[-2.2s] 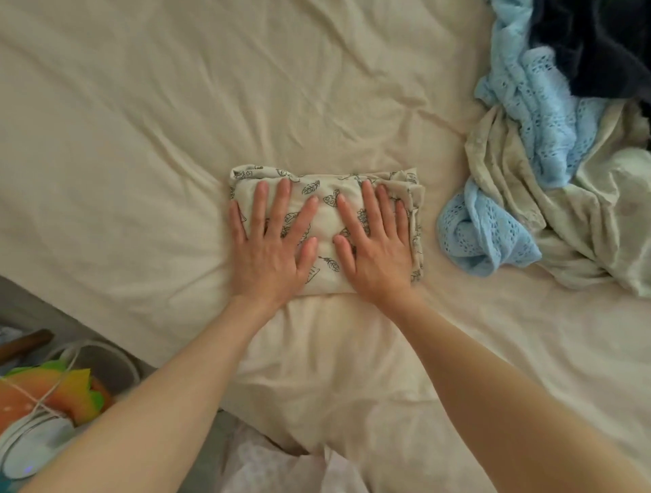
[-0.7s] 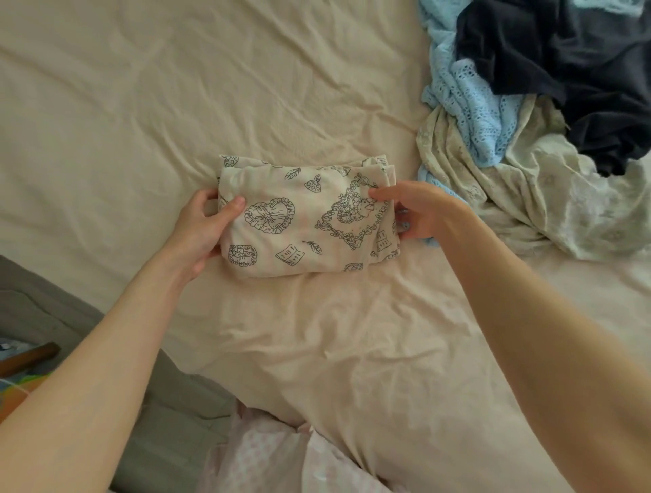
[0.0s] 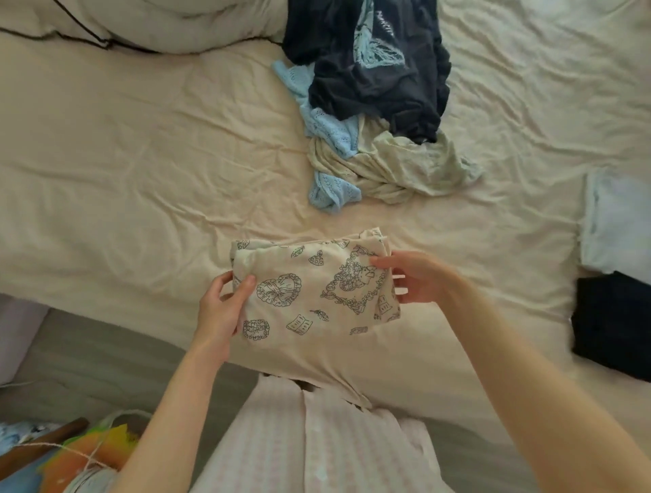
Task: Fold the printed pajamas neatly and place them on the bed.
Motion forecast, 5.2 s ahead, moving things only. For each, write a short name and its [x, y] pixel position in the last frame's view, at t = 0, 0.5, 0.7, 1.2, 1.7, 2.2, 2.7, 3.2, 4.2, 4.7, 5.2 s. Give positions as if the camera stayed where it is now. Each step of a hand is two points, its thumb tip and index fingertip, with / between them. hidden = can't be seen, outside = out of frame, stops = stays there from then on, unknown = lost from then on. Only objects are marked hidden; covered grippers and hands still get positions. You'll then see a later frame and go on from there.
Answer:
cream printed pajamas: [315, 287] [439, 400] [536, 459] outside outside outside outside [640, 217] [602, 244] stops
left hand: [253, 273]/[242, 270] [405, 369]/[396, 357] [520, 428]/[503, 405] outside outside outside outside [650, 244]/[644, 250] outside outside outside
right hand: [367, 266]/[366, 263] [537, 423]/[523, 406] outside outside outside outside outside outside outside outside outside

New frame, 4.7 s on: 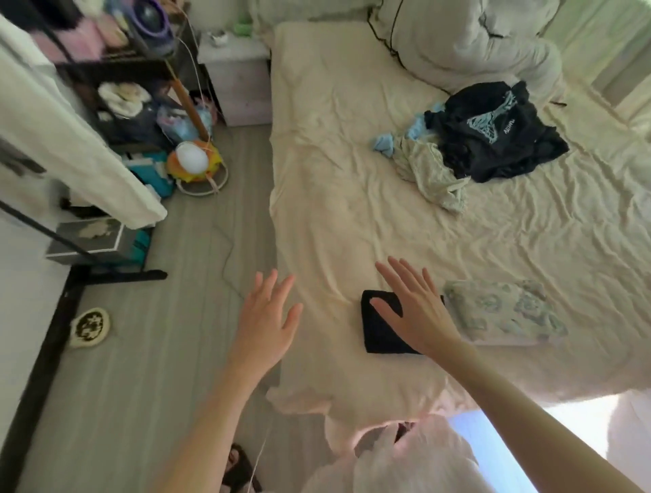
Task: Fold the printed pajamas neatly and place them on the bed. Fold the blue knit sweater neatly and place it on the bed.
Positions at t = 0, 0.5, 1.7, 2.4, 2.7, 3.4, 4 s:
light blue knit sweater: [417, 128] [417, 128] [417, 128] [417, 128] [417, 128] [405, 108] [362, 93]
left hand: [298, 301]/[290, 270] [62, 309]/[68, 266] [190, 96]/[191, 79] [268, 79]/[278, 73] [303, 112]/[313, 108] [336, 118]/[337, 126] [285, 107]/[289, 103]
right hand: [373, 297]/[376, 259] [133, 300]/[161, 252] [240, 108]/[256, 91] [311, 103]/[328, 100] [354, 123]/[371, 121] [352, 121]/[350, 123] [338, 103]/[345, 121]

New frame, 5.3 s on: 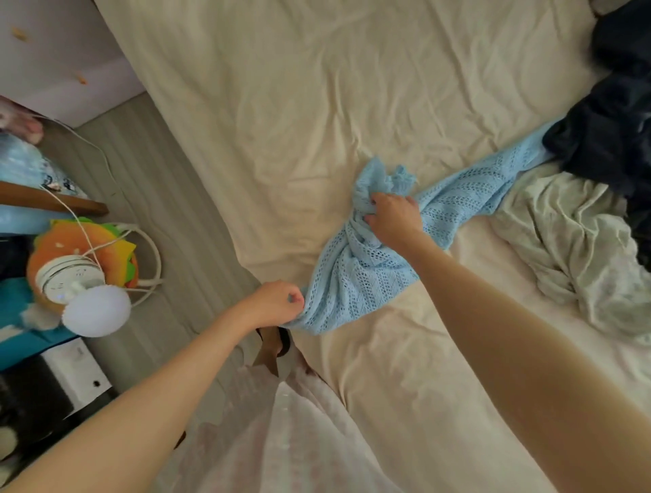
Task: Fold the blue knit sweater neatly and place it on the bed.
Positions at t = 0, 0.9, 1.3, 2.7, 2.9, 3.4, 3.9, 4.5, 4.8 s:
light blue knit sweater: [392, 234] [410, 261] [414, 292] [392, 301] [383, 283] [351, 148] hidden hidden outside
left hand: [299, 299]/[301, 308] [370, 313]/[364, 278] [337, 319]/[346, 320] [300, 274]/[307, 280] [271, 226]/[270, 234] unknown
right hand: [368, 209]/[374, 198] [385, 320]/[394, 333] [467, 304]/[460, 301] [461, 230]/[459, 238] [491, 184]/[489, 194] unknown

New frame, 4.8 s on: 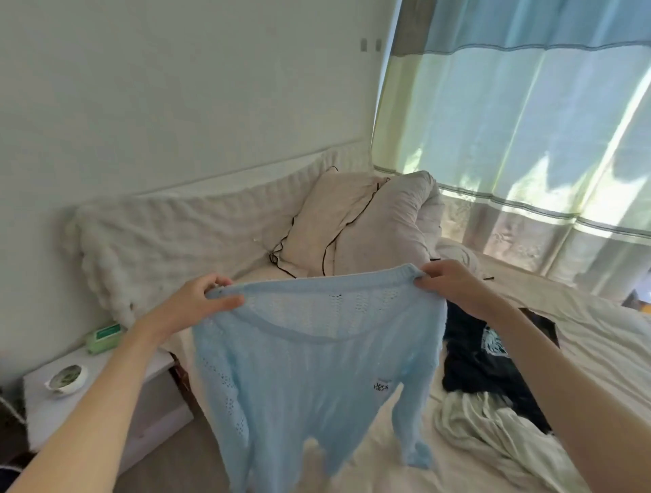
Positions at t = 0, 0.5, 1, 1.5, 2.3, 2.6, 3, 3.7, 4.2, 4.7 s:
light blue knit sweater: [317, 371] [373, 465] outside outside [388, 488] [384, 484] outside outside [366, 486] [358, 480]
left hand: [250, 294]/[237, 290] [269, 399]/[270, 417] [322, 405]/[303, 419] [322, 389]/[316, 393] [301, 463]/[296, 462] [284, 460]/[274, 459] [300, 468]/[289, 464] [269, 435]/[264, 438] [256, 458]/[253, 458] [234, 469]/[218, 475]
right hand: [417, 283]/[422, 293] [475, 382]/[480, 397] [619, 383]/[630, 412] [446, 371]/[456, 384] [361, 488]/[369, 462] [361, 490]/[369, 463] [361, 491]/[368, 463] [361, 492]/[367, 464] [354, 468]/[365, 453] [314, 472]/[321, 443]

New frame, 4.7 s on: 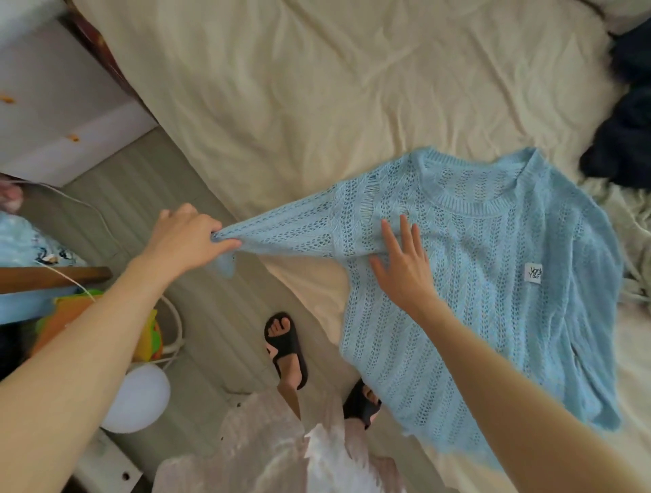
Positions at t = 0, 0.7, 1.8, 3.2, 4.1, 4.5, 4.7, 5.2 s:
light blue knit sweater: [463, 295] [466, 299] [470, 258] [471, 264] [464, 266] [456, 264] [450, 262] [470, 269]
left hand: [243, 237]/[215, 244] [267, 240]/[267, 218] [417, 76]/[412, 80] [534, 281]/[512, 281] [530, 334]/[500, 316] [464, 333]/[462, 327] [463, 326]/[438, 309] [542, 246]/[547, 252]
right hand: [372, 255]/[385, 218] [379, 270]/[390, 235] [555, 126]/[551, 131] [555, 317]/[550, 298] [551, 341]/[535, 328] [567, 363]/[562, 355] [561, 353]/[567, 359] [556, 289]/[551, 286]

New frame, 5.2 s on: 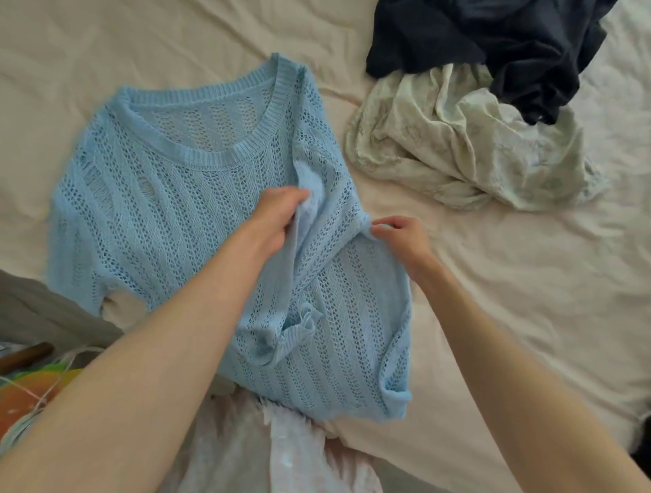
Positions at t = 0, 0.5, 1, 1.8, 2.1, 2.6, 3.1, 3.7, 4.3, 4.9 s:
light blue knit sweater: [244, 249] [255, 247] [269, 234] [261, 241] [241, 251] [240, 262] [237, 263] [252, 262] [258, 254] [246, 279]
left hand: [310, 194]/[313, 199] [309, 144]/[304, 147] [356, 94]/[349, 84] [289, 359]/[286, 330] [206, 342]/[198, 336] [157, 317]/[142, 292] [173, 336]/[169, 327] [220, 392]/[220, 355] [298, 402]/[301, 372] [96, 335]/[96, 306]
right hand: [372, 226]/[370, 223] [376, 212]/[365, 230] [397, 190]/[386, 187] [308, 312]/[306, 306] [286, 326]/[277, 322] [248, 314]/[246, 317] [228, 334]/[227, 340] [351, 375]/[365, 362] [458, 409]/[464, 398] [178, 348]/[180, 306]

